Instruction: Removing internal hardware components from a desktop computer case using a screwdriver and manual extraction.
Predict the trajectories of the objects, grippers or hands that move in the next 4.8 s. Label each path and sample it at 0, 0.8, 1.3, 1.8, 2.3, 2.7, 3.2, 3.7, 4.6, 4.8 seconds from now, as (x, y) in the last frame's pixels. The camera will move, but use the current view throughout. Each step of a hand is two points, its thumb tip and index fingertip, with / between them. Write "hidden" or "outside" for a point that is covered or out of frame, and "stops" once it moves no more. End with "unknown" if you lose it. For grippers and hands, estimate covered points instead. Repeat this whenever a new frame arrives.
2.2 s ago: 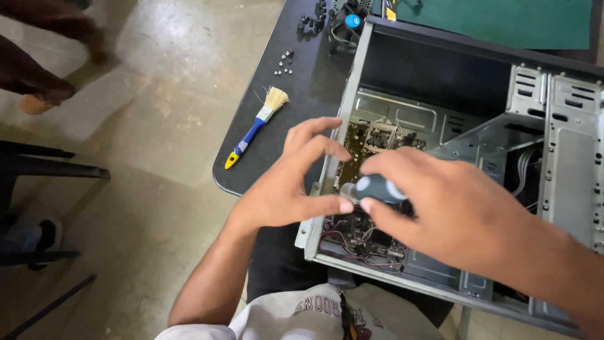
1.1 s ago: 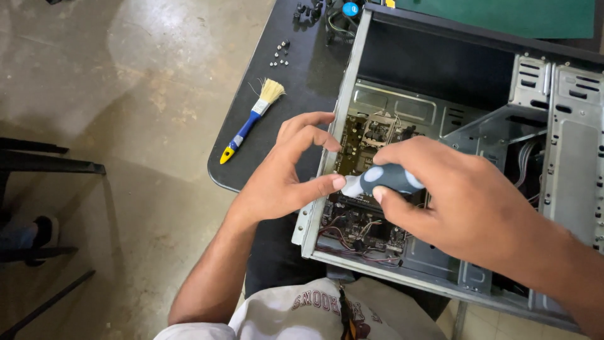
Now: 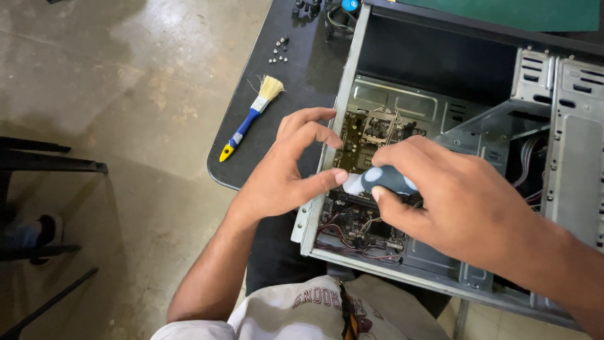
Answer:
screwdriver with grey and white handle: (372, 179) (493, 140) (483, 146) (485, 147) (484, 146) (488, 146) (490, 141) (490, 143) (407, 185) (399, 187)
left hand: (345, 175)/(340, 149) (336, 215)/(338, 210) (321, 199)/(319, 192) (322, 193)/(322, 192) (335, 199)/(334, 196) (317, 196)/(321, 190) (321, 195)/(320, 192) (346, 188)/(344, 186) (378, 156)/(371, 158) (379, 157)/(372, 158)
right hand: (383, 195)/(381, 165) (513, 139)/(525, 110) (505, 145)/(513, 122) (504, 146)/(515, 123) (507, 146)/(516, 119) (499, 147)/(506, 115) (499, 143)/(511, 115) (506, 141)/(517, 110) (430, 197)/(434, 166) (420, 200)/(423, 171)

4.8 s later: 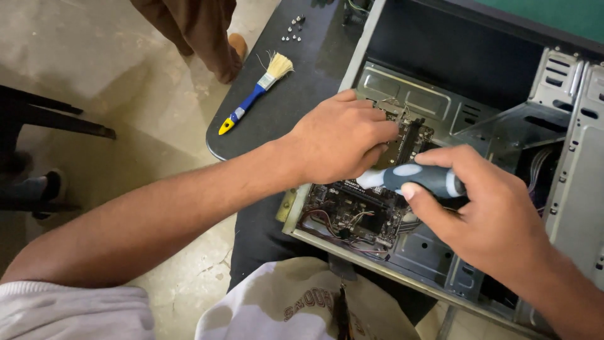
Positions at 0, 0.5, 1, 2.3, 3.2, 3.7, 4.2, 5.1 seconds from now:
screwdriver with grey and white handle: (394, 178) (436, 175) (403, 183) (417, 173) hidden hidden (563, 137) (549, 139)
small silver screw: hidden hidden hidden hidden (385, 124) (323, 74) (282, 41) hidden
left hand: (378, 146)/(371, 146) (377, 137)/(375, 142) (380, 140)/(380, 142) (380, 140)/(380, 143) (374, 144)/(368, 115) (294, 43)/(301, 33) (282, 44)/(275, 44) (290, 42)/(281, 50)
right hand: (414, 193)/(421, 164) (465, 185)/(476, 152) (429, 206)/(435, 172) (443, 192)/(450, 164) unknown

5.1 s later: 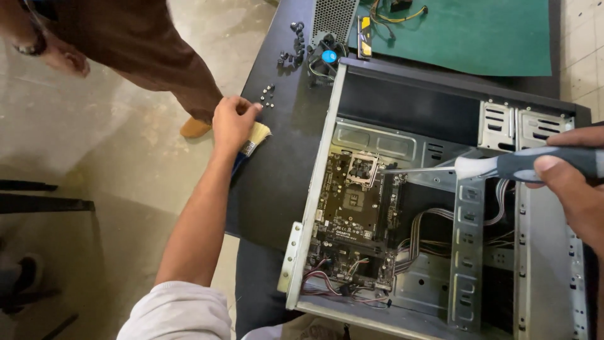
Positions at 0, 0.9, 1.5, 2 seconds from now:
screwdriver with grey and white handle: (495, 167) (412, 217) (344, 258) (336, 254)
left hand: (259, 105)/(251, 113) (263, 119)/(268, 118) (335, 272)/(344, 231) (325, 260)/(334, 245)

